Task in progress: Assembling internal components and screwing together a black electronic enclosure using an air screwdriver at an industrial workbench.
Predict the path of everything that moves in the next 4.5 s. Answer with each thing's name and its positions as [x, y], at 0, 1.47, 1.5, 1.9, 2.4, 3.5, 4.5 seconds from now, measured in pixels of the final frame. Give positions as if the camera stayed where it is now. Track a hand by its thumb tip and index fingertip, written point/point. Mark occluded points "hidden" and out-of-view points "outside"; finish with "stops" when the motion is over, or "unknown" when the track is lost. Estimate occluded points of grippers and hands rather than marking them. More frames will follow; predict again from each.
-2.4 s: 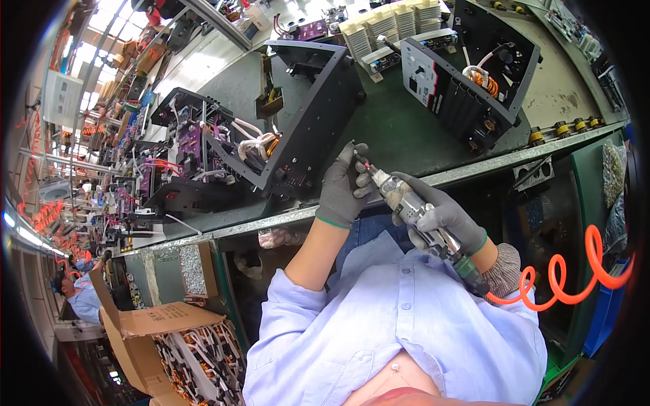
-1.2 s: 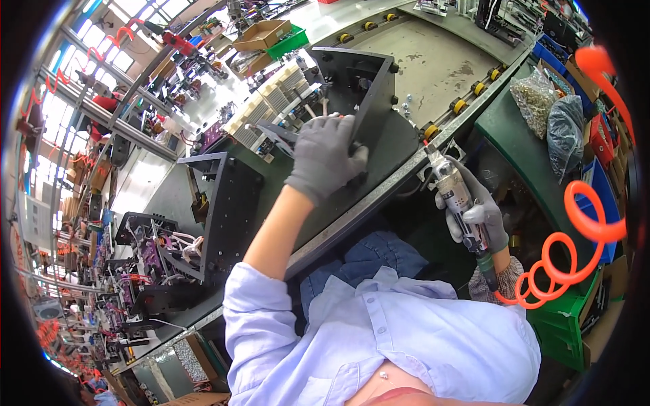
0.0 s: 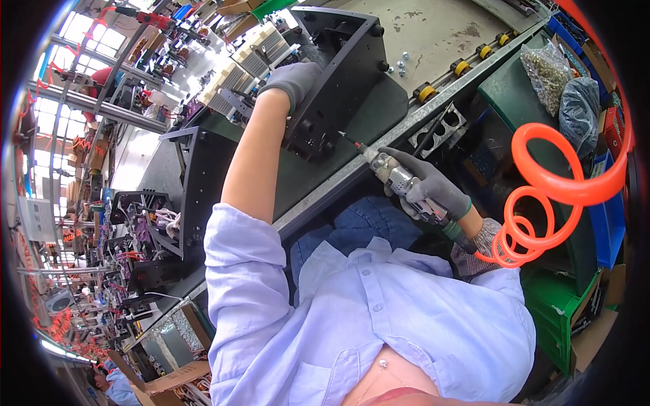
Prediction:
air screwdriver: [411, 189] [360, 210] [354, 212] [333, 228] [343, 228] [397, 181] [406, 168]
black enclosure with copper coil: [320, 86] [305, 90] [305, 90] [305, 90] [305, 90] [313, 88] [314, 84]
small screw: hidden hidden hidden [253, 182] [261, 178] [325, 116] [323, 114]
left hand: [317, 75]/[314, 81] [250, 197]/[249, 197] [251, 197]/[250, 196] [244, 183]/[253, 180] [251, 180]/[262, 171] [284, 75]/[284, 92] [282, 81]/[285, 90]
right hand: [415, 199]/[383, 153] [367, 221]/[331, 181] [364, 222]/[328, 183] [348, 247]/[304, 199] [356, 252]/[313, 191] [409, 202]/[373, 144] [399, 180]/[366, 123]

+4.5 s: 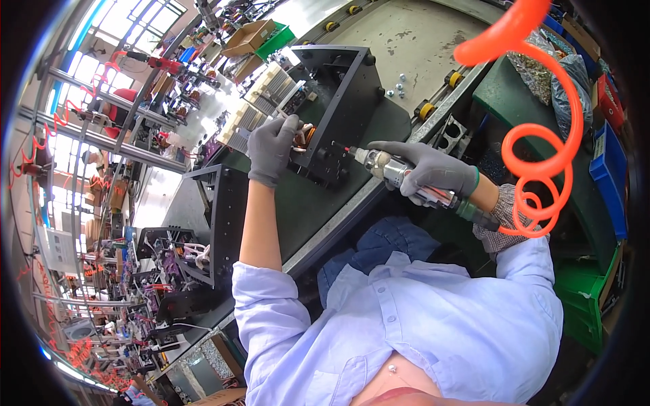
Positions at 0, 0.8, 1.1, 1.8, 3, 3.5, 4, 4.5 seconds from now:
air screwdriver: [414, 183] [413, 159] [316, 119] [298, 122] [512, 180] [475, 143] stops
black enclosure with copper coil: [323, 117] [313, 119] [311, 127] [309, 130] [327, 115] [329, 116] [325, 109] [311, 127]
left hand: [293, 117]/[298, 125] [274, 143]/[266, 126] [278, 143]/[253, 127] [280, 141]/[252, 124] [296, 122]/[296, 106] [297, 129]/[302, 124] [332, 132]/[323, 115] [315, 188]/[302, 165]
right hand: [409, 194]/[373, 147] [424, 190]/[400, 112] [318, 129]/[274, 77] [311, 139]/[284, 110] [508, 171]/[490, 158] [472, 128]/[470, 134] [442, 153]/[436, 149] [380, 94]/[371, 94]

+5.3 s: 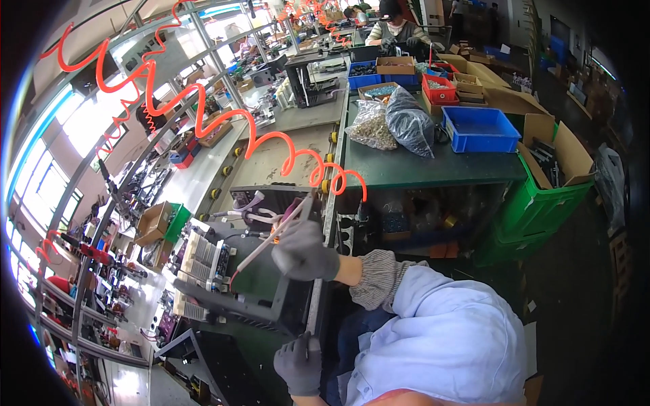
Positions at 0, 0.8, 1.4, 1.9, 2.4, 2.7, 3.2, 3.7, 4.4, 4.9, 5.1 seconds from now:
black enclosure with copper coil: [259, 262] [269, 252] [261, 253] stops
black enclosure with copper coil: [208, 370] [208, 370] [208, 370] [208, 370] [208, 370] [208, 370] [208, 370] [208, 370] [208, 370] [218, 389] [225, 403]
left hand: [310, 339]/[306, 334] [259, 380]/[248, 376] [274, 378]/[267, 371] [271, 396]/[259, 390] [294, 398]/[282, 394] [274, 383]/[269, 372] outside unknown
right hand: [281, 249]/[297, 256] [260, 262]/[275, 264] [258, 263]/[269, 266] [277, 336]/[266, 337] [274, 362]/[263, 363] [272, 360]/[264, 361] [275, 349]/[271, 349] [276, 369]/[272, 366] [274, 372]/[270, 369] [232, 357]/[235, 362] [224, 358]/[220, 373]

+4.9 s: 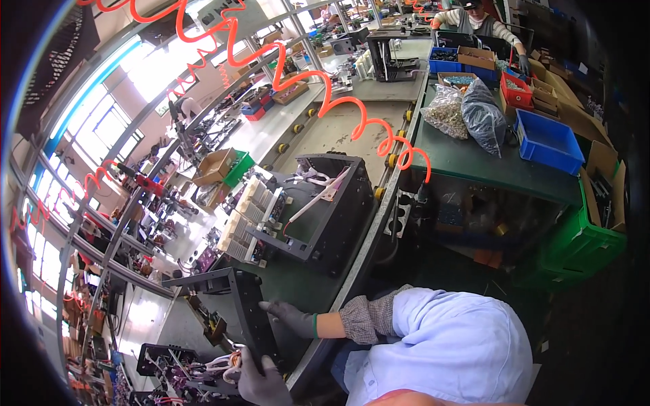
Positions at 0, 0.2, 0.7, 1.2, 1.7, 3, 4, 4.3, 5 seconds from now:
black enclosure with copper coil: [234, 330] [236, 344] [257, 319] [248, 332] [257, 319] [259, 318] [244, 330] stops
left hand: [267, 358]/[242, 347] [297, 376]/[263, 372] [308, 356]/[300, 352] [238, 346]/[224, 335] [253, 346]/[253, 320] [219, 299]/[203, 268] [246, 316]/[233, 299] [249, 329]/[246, 323] [231, 263]/[232, 265]
right hand: [259, 304]/[259, 310] [251, 300]/[242, 315] [261, 366]/[256, 348] [259, 301]/[260, 291] [279, 301]/[273, 295] [266, 305]/[265, 291] [269, 302]/[265, 283] [265, 303]/[263, 284] [244, 255]/[239, 244]

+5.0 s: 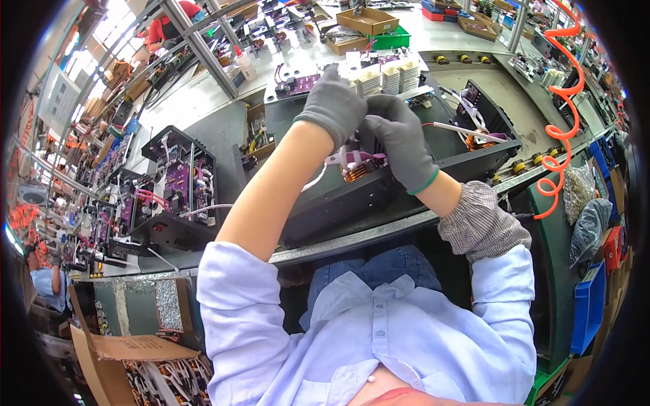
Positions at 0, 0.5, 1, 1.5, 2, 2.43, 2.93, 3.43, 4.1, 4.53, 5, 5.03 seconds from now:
black enclosure with copper coil: [462, 137] [464, 145] [447, 151] [422, 152] stops
left hand: [342, 109]/[340, 110] [413, 152]/[424, 135] [465, 169]/[449, 156] [448, 130]/[459, 113] [452, 131]/[448, 122] [440, 116]/[445, 116] [446, 127]/[452, 112] [430, 150]/[430, 144] [481, 114]/[479, 98] [428, 167]/[423, 129] [409, 190]/[404, 165] [410, 190]/[404, 165]
right hand: [368, 112]/[370, 100] [488, 125]/[489, 133] [457, 134]/[461, 148] [458, 158]/[450, 143] [461, 150]/[468, 139] [457, 148]/[465, 139] [460, 148]/[466, 140] [463, 137]/[471, 135] [474, 113]/[470, 98] [470, 145]/[464, 123] [483, 130]/[473, 136] [485, 128]/[475, 135]

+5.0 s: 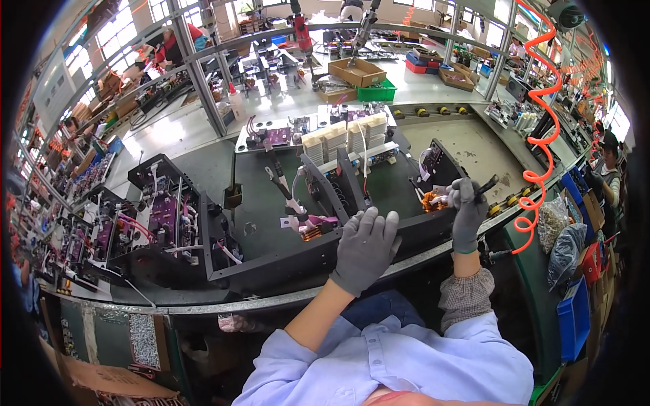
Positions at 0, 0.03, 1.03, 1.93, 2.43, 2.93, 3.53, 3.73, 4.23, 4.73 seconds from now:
black enclosure with copper coil: [401, 198] [401, 198] [401, 198] [401, 198] [401, 198] [401, 198] [401, 198] [401, 198] [430, 180] [414, 158]
black enclosure with copper coil: [274, 233] [274, 233] [274, 233] [274, 233] [280, 234] [284, 235] [290, 241] [293, 239] [301, 217] [298, 185]
heatsink module with circuit board: [370, 139] [370, 139] [373, 141] [385, 204] stops
heatsink module with circuit board: [325, 147] [325, 147] [325, 147] [328, 145] [333, 138] [253, 157] [279, 240] stops
left hand: [397, 238]/[394, 214] [397, 238]/[394, 214] [403, 236]/[397, 214] [317, 254]/[296, 233] [302, 261]/[276, 253] [308, 260]/[284, 245] [320, 260]/[301, 251] [318, 263]/[301, 252] [324, 235]/[308, 220] [224, 221]/[214, 210]
right hand: [466, 180]/[455, 185] [467, 178]/[457, 184] [382, 165]/[386, 159] [349, 155]/[341, 149] [342, 149]/[344, 146] [262, 162]/[264, 158] [277, 218]/[276, 214] [341, 145]/[333, 136] [462, 187]/[457, 171] [433, 165]/[429, 152]

